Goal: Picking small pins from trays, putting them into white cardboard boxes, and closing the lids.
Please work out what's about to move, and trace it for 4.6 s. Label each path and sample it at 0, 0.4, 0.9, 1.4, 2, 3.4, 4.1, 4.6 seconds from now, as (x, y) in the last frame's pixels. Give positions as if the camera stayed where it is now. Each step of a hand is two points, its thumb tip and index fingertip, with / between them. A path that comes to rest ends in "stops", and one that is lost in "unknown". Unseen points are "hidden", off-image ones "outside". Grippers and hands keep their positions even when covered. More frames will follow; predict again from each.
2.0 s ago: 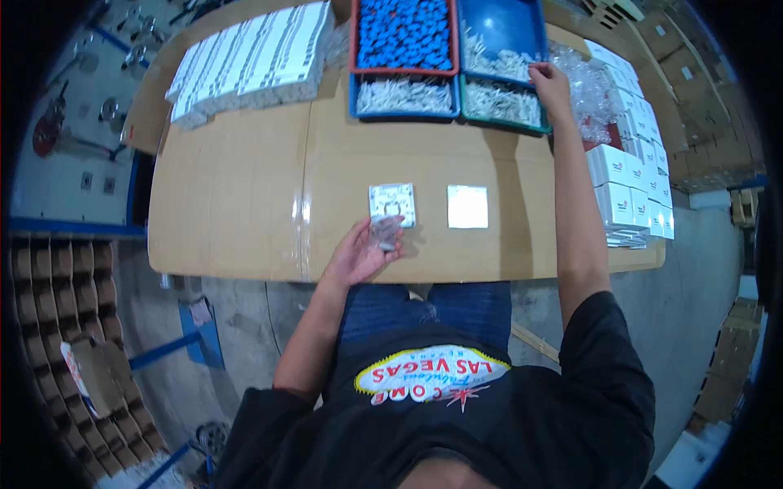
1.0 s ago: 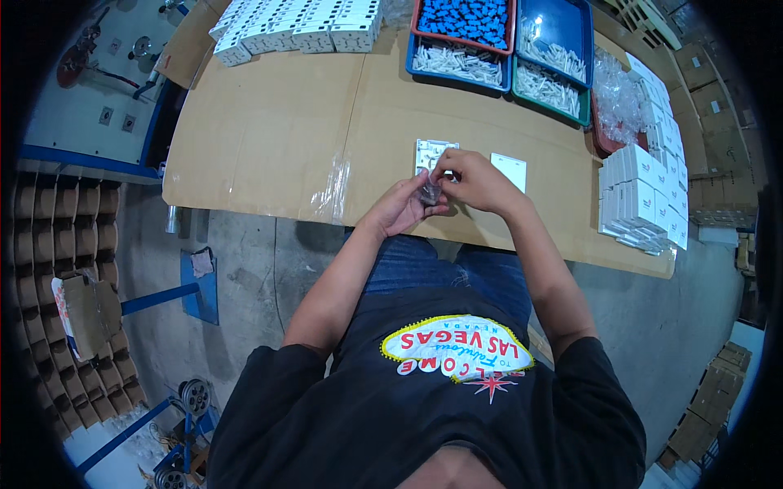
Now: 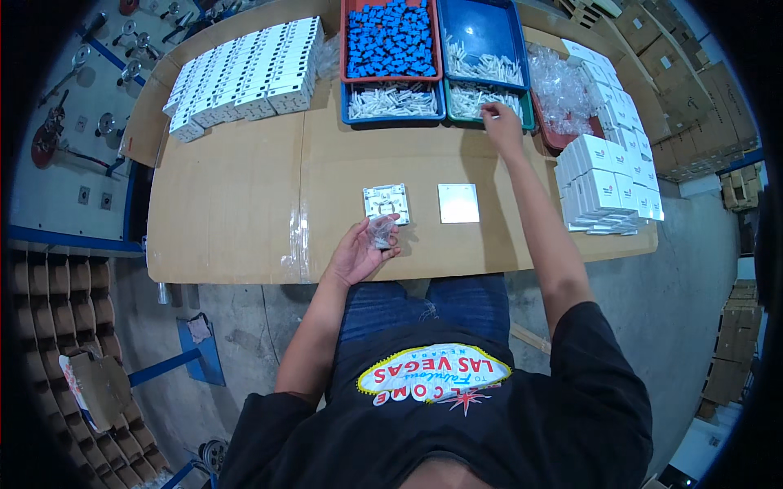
small clear plastic bag: (382, 231) (381, 238) (380, 228) (406, 227) (410, 231) (417, 233) (420, 238) (417, 242)
left hand: (365, 217)/(397, 216) (366, 227)/(392, 217) (356, 208)/(394, 207) (386, 206)/(417, 206) (402, 219)/(417, 219) (404, 226)/(408, 218) (414, 232)/(413, 223) (410, 234)/(410, 225)
right hand: (482, 111)/(483, 109) (481, 97)/(483, 89) (475, 104)/(479, 99) (420, 207)/(423, 198) (418, 232)/(421, 222) (432, 222)/(432, 215) (424, 227)/(424, 222) (421, 233)/(423, 228)

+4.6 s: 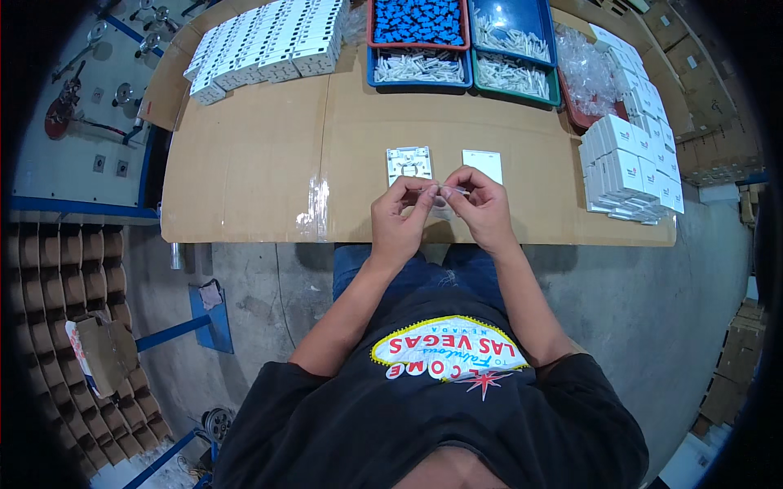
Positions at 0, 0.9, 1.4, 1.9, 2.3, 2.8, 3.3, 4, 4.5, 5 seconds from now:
small clear plastic bag: (440, 202) (436, 198) (434, 208) (431, 215) (410, 173) stops
left hand: (433, 192)/(434, 183) (428, 190)/(431, 184) (432, 195)/(432, 189) (416, 210)/(423, 203) (398, 176)/(398, 169) (400, 169)/(398, 160) (399, 173)/(401, 166) (405, 185)/(400, 170) stops
right hand: (445, 192)/(447, 187) (452, 189)/(454, 189) (443, 198)/(444, 193) (445, 211)/(436, 207) (425, 173)/(422, 168) (423, 168)/(422, 161) (424, 165)/(424, 160) (427, 167)/(425, 164) (427, 169)/(426, 165) (429, 177)/(424, 172)

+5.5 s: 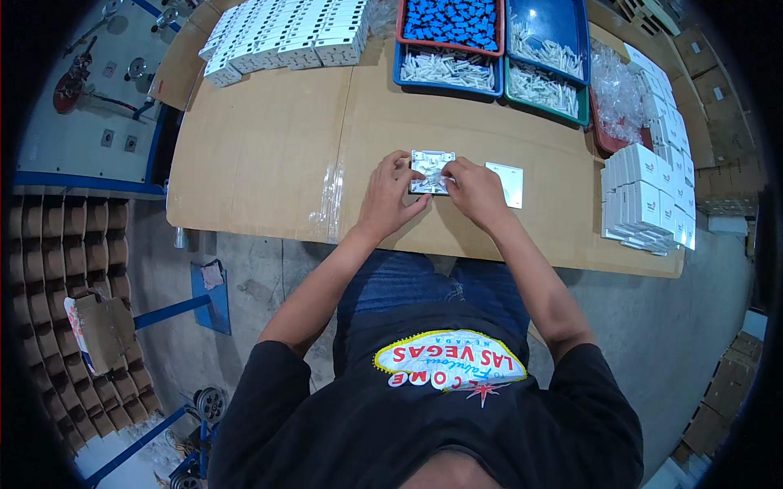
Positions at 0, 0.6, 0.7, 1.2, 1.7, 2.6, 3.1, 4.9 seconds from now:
white square box base: (432, 172) (434, 176) (434, 176) (434, 176) (434, 176) (434, 176) (430, 175) (430, 189)
small blue connector: hidden hidden hidden hidden outside (453, 149) (424, 159) (438, 174)
left hand: (426, 199)/(421, 173) (434, 202)/(407, 154) (435, 203)/(410, 157) (436, 206)/(412, 162) (435, 206)/(413, 162) (438, 201)/(414, 153) (440, 200)/(413, 152) (403, 175)/(431, 162)
right hand: (451, 185)/(447, 177) (484, 44)/(482, 39) (487, 10)/(483, 5) outside outside (451, 159)/(450, 143) (427, 169)/(427, 152) (516, 183)/(528, 173)

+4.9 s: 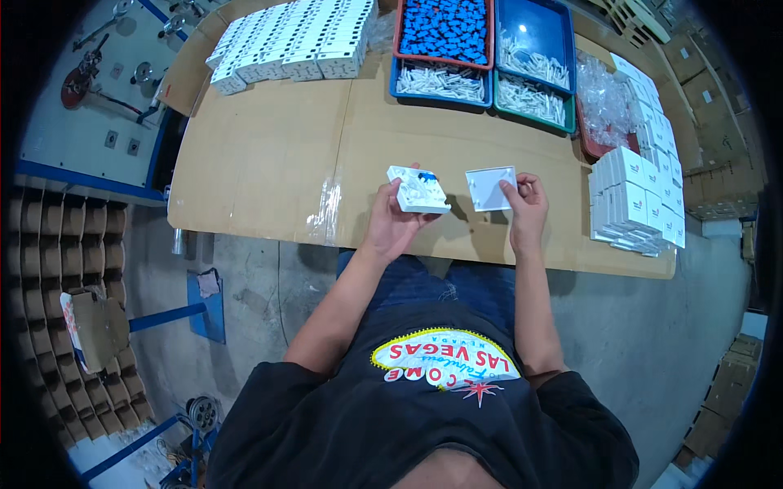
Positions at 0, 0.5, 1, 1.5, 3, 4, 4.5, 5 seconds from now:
small clear plastic bag: (416, 191) (425, 204) hidden hidden (430, 215) (431, 213) (429, 218) (437, 229)
white square box base: (418, 191) (428, 206) (422, 205) (425, 208) (431, 220) (433, 217) (434, 222) (438, 232)
white square lid: (492, 188) (493, 199) (444, 208) (434, 211) (438, 190) (425, 191) (430, 207) (440, 221)
small blue connector: (427, 177) (447, 197) hidden hidden (452, 234) (453, 228) (454, 236) (457, 248)
left hand: (393, 178)/(420, 167) (404, 184)/(440, 179) (408, 188)/(438, 184) (414, 190)/(441, 191) (395, 187)/(449, 198) (402, 188)/(449, 197) (408, 193)/(452, 205) (415, 199)/(458, 218)
right hand: (502, 184)/(514, 174) (524, 180)/(486, 167) (427, 233)/(444, 182) (419, 239)/(429, 189) (441, 208)/(432, 180) (438, 193)/(422, 186) (440, 211)/(427, 201) (445, 220)/(433, 208)

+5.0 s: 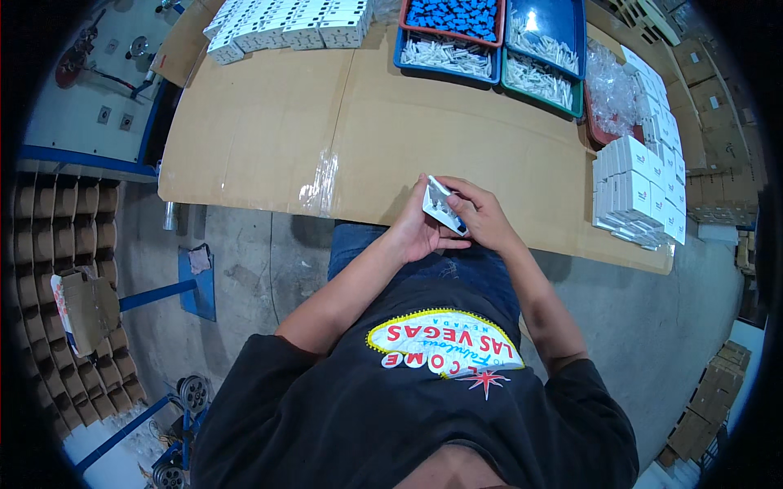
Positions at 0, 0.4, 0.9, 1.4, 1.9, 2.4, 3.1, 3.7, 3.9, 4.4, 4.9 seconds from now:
white square box base: (442, 207) (443, 207) (443, 212) (438, 207) (446, 204) (453, 198) (459, 168) (461, 193) (460, 195) (441, 183) (437, 168)
white square lid: (445, 194) (448, 190) (447, 199) (445, 205) (451, 203) (453, 196) (458, 173) (461, 202) (458, 204) (442, 187) (443, 173)
left hand: (420, 171)/(462, 195) (420, 171)/(462, 195) (424, 178)/(464, 202) (421, 173)/(458, 193) (431, 172)/(462, 193) (449, 189)/(450, 179) (433, 170)/(436, 159) (451, 199)/(452, 176) (449, 201)/(451, 178) (437, 172)/(435, 161) (442, 172)/(438, 150)
right hand: (450, 194)/(438, 182) (452, 190)/(439, 179) (449, 200)/(435, 185) (439, 221)/(432, 184) (440, 225)/(441, 175) (469, 188)/(468, 173) (468, 190)/(479, 169) (468, 209)/(473, 183) (467, 210)/(471, 185) (459, 189)/(468, 171) (450, 201)/(468, 169)

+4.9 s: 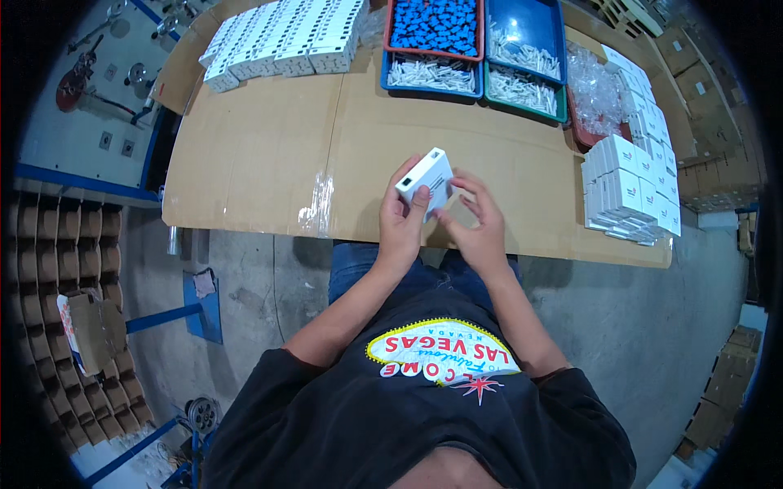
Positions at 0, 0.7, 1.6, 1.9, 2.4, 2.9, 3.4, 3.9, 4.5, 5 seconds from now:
white square box base: (425, 183) (473, 168) outside outside (236, 6) (233, 8) (231, 10) stops
white square lid: (431, 188) (475, 172) hidden hidden hidden hidden hidden hidden hidden hidden
left hand: (429, 187)/(424, 166) (448, 229)/(454, 231) (410, 120)/(418, 153) (425, 119)/(429, 147) (436, 121)/(440, 151) (434, 118)/(439, 148) (438, 122)/(442, 151) (437, 121)/(442, 150) (427, 123)/(428, 149) (393, 107)/(404, 112)
right hand: (440, 214)/(455, 182) (475, 185)/(481, 173) outside outside outside (231, 2)/outside (233, 2)/outside (235, 5)/outside (364, 41)/(363, 37) (498, 233)/(496, 229)

